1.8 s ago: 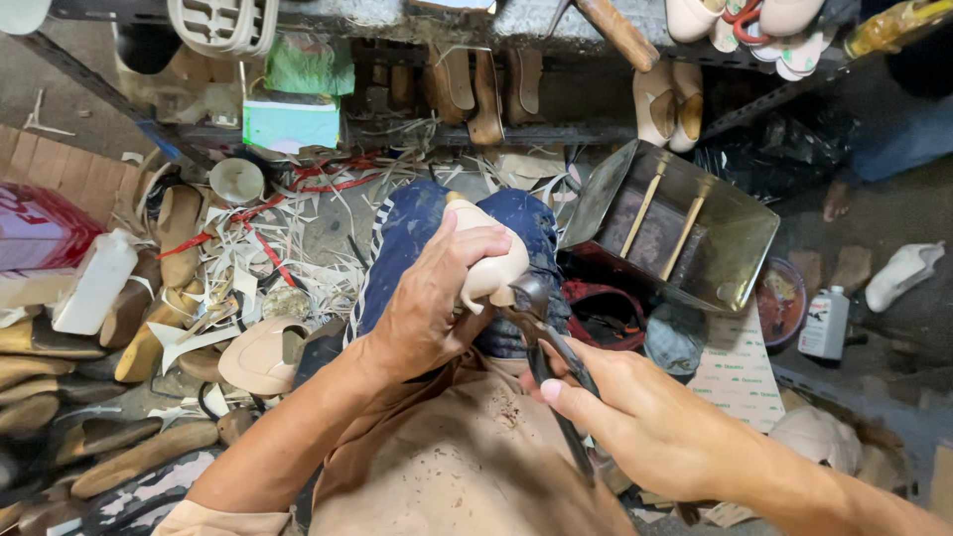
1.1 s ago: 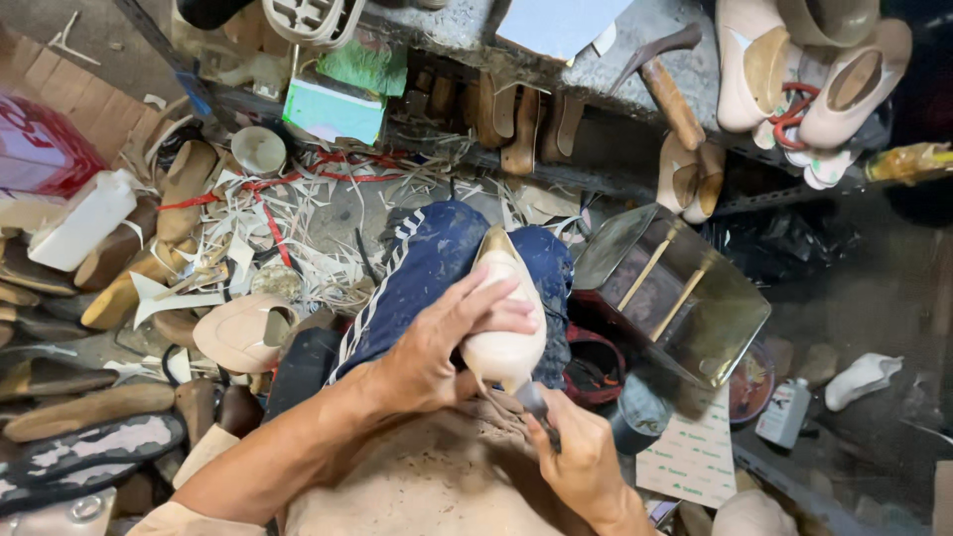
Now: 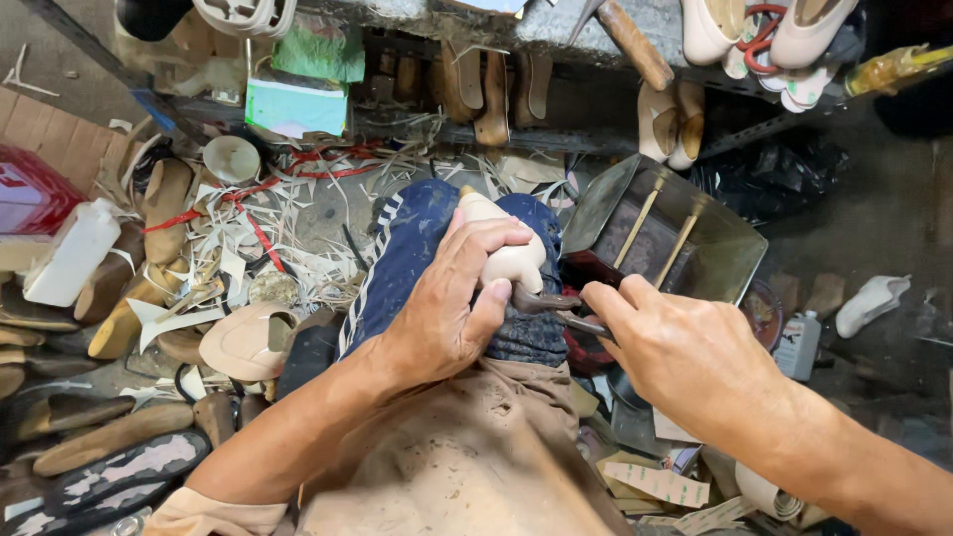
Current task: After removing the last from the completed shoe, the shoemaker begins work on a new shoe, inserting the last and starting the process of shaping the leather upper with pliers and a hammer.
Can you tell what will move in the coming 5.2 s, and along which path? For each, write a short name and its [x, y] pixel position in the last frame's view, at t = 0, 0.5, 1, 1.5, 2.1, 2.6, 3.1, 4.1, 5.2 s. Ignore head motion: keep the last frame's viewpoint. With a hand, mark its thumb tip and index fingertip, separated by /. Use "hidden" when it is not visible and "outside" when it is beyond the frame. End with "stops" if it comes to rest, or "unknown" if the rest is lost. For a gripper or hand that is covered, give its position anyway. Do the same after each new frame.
cream leather shoe on a wooden last: [499, 243] [486, 250] [495, 239] [493, 228] [485, 224] [500, 233] stops
dark metal pincer pliers: [566, 310] [543, 339] [556, 309] [546, 303] [512, 321] [549, 301] [548, 319] [539, 318] [534, 294]
left hand: [504, 282]/[524, 238] [498, 289]/[517, 252] [502, 274]/[516, 235] [498, 259]/[512, 222] [476, 233]/[490, 200] [496, 268]/[514, 231] [501, 265]/[514, 229] [504, 264]/[516, 229] [492, 251]/[503, 217]
right hand: [609, 328]/[604, 306] [572, 349]/[576, 333] [584, 334]/[561, 289] [562, 307]/[565, 291] [524, 344]/[522, 329] [573, 331]/[560, 295] [564, 328]/[563, 304] [558, 336]/[552, 300] [538, 314]/[532, 279]

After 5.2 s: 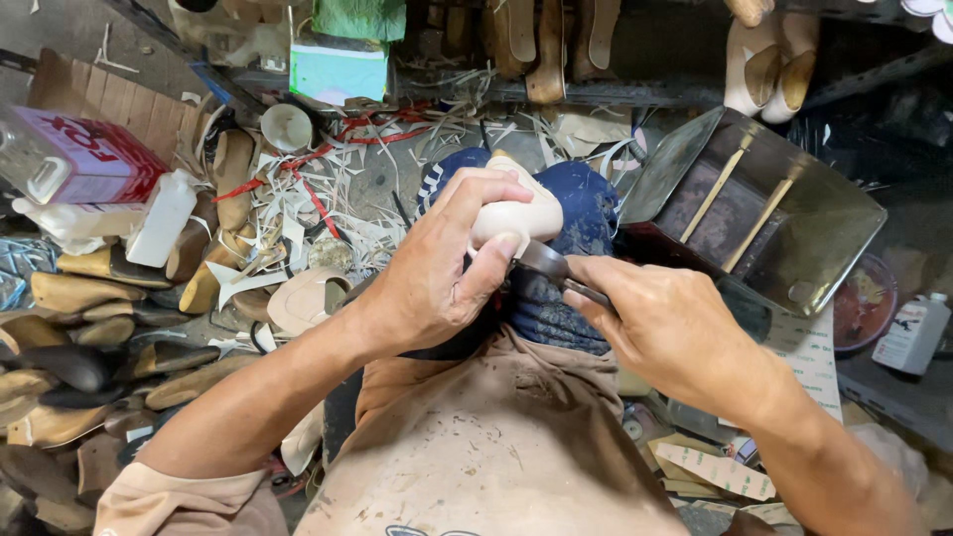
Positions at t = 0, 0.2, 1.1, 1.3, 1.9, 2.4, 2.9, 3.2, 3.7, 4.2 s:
cream leather shoe on a wooden last: [517, 208] [514, 203] [513, 200] [513, 195] [512, 202] [514, 184] [511, 203] [508, 205] [487, 203] [500, 283]
dark metal pincer pliers: [566, 277] [561, 272] [546, 269] [536, 269] [528, 286] [531, 270] [519, 302] [526, 286] [538, 326] [596, 366]
cobbler's hammer with wooden handle: [749, 10] [749, 10] [749, 10] [749, 10] [749, 10] [749, 10] [749, 10] [749, 10] [749, 10] outside
left hand: [507, 235]/[523, 194] [503, 231]/[522, 191] [496, 221]/[504, 180] [499, 219]/[501, 178] [490, 229]/[499, 188] [487, 210]/[494, 168] [501, 242]/[505, 197] [492, 241]/[498, 198] [488, 233]/[480, 182] [495, 256]/[491, 198]
right hand: [569, 300]/[564, 260] [565, 281]/[566, 262] [546, 279]/[544, 256] [548, 274]/[543, 257] [527, 299]/[522, 270] [524, 284]/[517, 266] [530, 310]/[525, 283] [524, 302]/[524, 285] [543, 351]/[557, 347] outside

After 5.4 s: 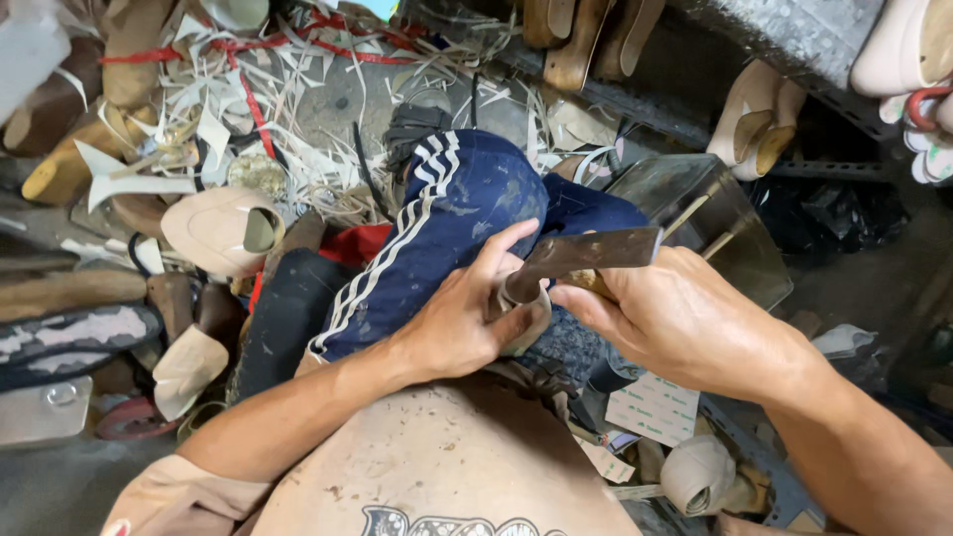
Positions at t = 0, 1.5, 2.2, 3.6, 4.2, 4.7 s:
cream leather shoe on a wooden last: [518, 310] [507, 315] [499, 313] [501, 296] stops
cobbler's hammer with wooden handle: [587, 265] [679, 277] [662, 344] [524, 447] [528, 460] [504, 462]
left hand: [535, 314]/[531, 219] [516, 321]/[525, 228] [502, 312]/[510, 218] [496, 292]/[484, 213] [494, 287]/[478, 208] [493, 284]/[476, 206]
right hand: [567, 292]/[629, 322] [582, 268]/[603, 306] [608, 306]/[585, 373] [523, 348]/[520, 324] [539, 345]/[532, 321] [531, 333]/[530, 316]

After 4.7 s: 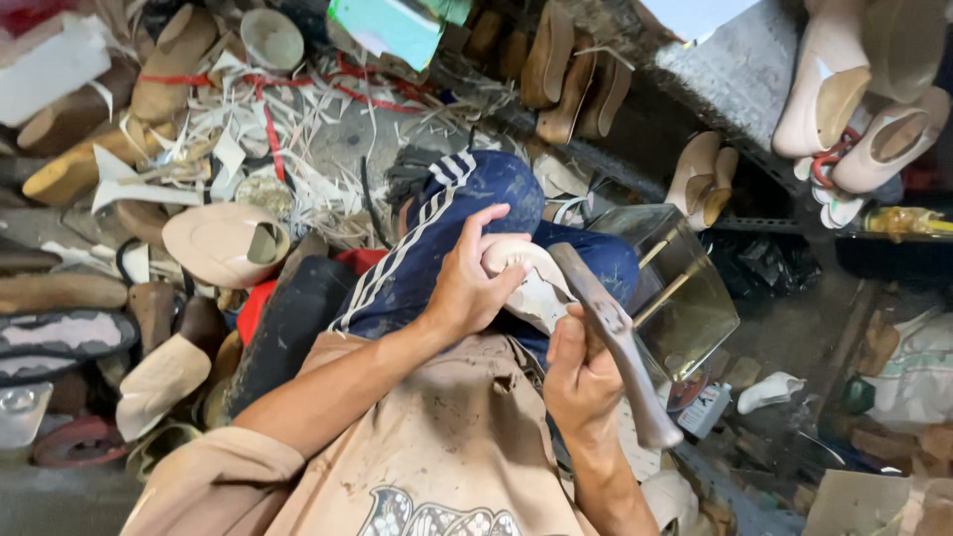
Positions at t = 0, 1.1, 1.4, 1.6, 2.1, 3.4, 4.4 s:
cream leather shoe on a wooden last: [530, 283] [524, 300] [552, 308] [570, 299] [560, 295] [570, 294] [560, 341]
cobbler's hammer with wooden handle: [599, 328] [667, 333] [644, 340] [650, 361] [657, 342] [642, 346] [648, 385]
left hand: [521, 276]/[509, 213] [558, 276]/[581, 225] [606, 246]/[615, 263] [612, 224]/[626, 262] [602, 217]/[615, 258] [611, 248]/[614, 243] [561, 360]/[598, 287]
right hand: [558, 312]/[556, 299] [642, 330]/[615, 324] [630, 329]/[607, 326] [623, 335]/[602, 340] [621, 319]/[619, 327] [623, 347]/[602, 346] [639, 390]/[639, 370]

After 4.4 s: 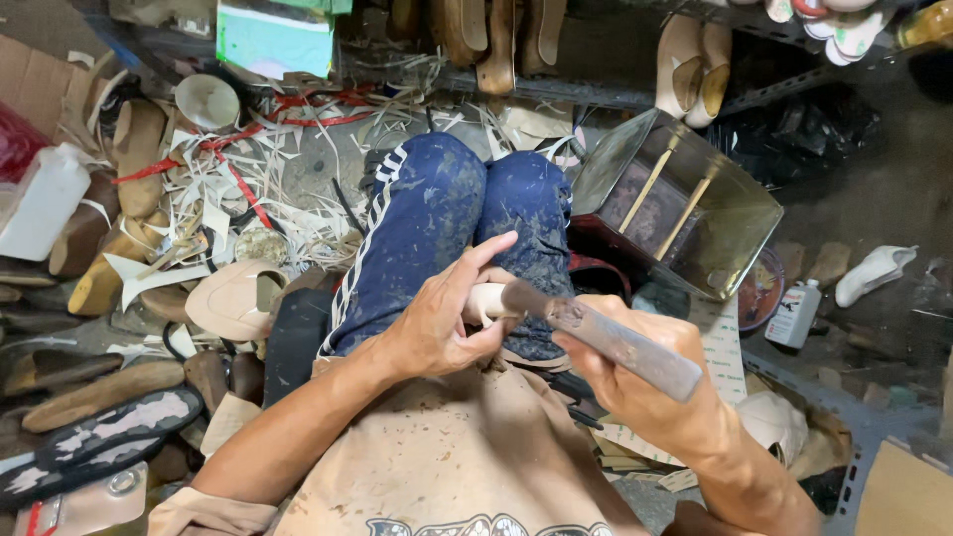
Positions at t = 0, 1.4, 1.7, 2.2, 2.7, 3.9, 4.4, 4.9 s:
cream leather shoe on a wooden last: [490, 305] [442, 281] [431, 279] [426, 281] [431, 282] [465, 213] [464, 221] [464, 223]
cobbler's hammer with wooden handle: [584, 328] [571, 291] [494, 301] [473, 306] [498, 303] [663, 276] [687, 189] [637, 163]
left hand: [500, 324]/[514, 235] [428, 299]/[418, 209] [433, 296]/[423, 207] [431, 295]/[419, 208] [423, 292]/[415, 208] [491, 253]/[471, 210] [489, 263]/[471, 223] [492, 263]/[473, 224]
right hand: [571, 338]/[574, 314] [538, 291]/[544, 282] [472, 304]/[487, 299] [463, 304]/[470, 292] [470, 300]/[490, 304] [637, 274]/[623, 283] [623, 199]/[623, 198] [592, 182]/[599, 199]

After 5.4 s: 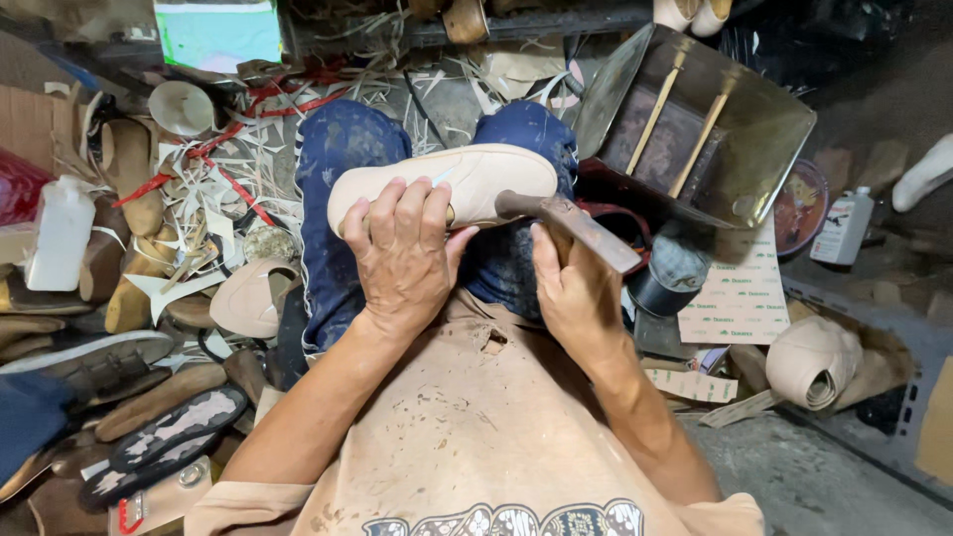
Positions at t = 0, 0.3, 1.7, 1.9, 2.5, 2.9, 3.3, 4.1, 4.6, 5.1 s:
cream leather shoe on a wooden last: [444, 188] [445, 173] [455, 189] [442, 183] [424, 151] [413, 150] [427, 154] [504, 202] [474, 219] [476, 224]
dark metal pincer pliers: hidden hidden hidden hidden [624, 317] [572, 286] [575, 280] [572, 238] [546, 244] [550, 259]
cobbler's hammer with wooden handle: [563, 229] [547, 278] outside outside stops
left hand: [474, 227]/[443, 185] [478, 213]/[439, 167] [580, 326]/[591, 306] [441, 224]/[433, 181] [365, 120]/[439, 100] [357, 116]/[431, 103] [351, 119]/[443, 99] [525, 208]/[498, 152] [476, 177]/[469, 115] [434, 167]/[444, 154]
right hand: [532, 219]/[548, 223] [523, 256]/[536, 260] outside [565, 267]/[574, 266] [619, 306]/[601, 293] [568, 280]/[551, 281] [571, 277]/[553, 281] [585, 251]/[575, 212] [563, 266]/[539, 244] [567, 280]/[543, 265]

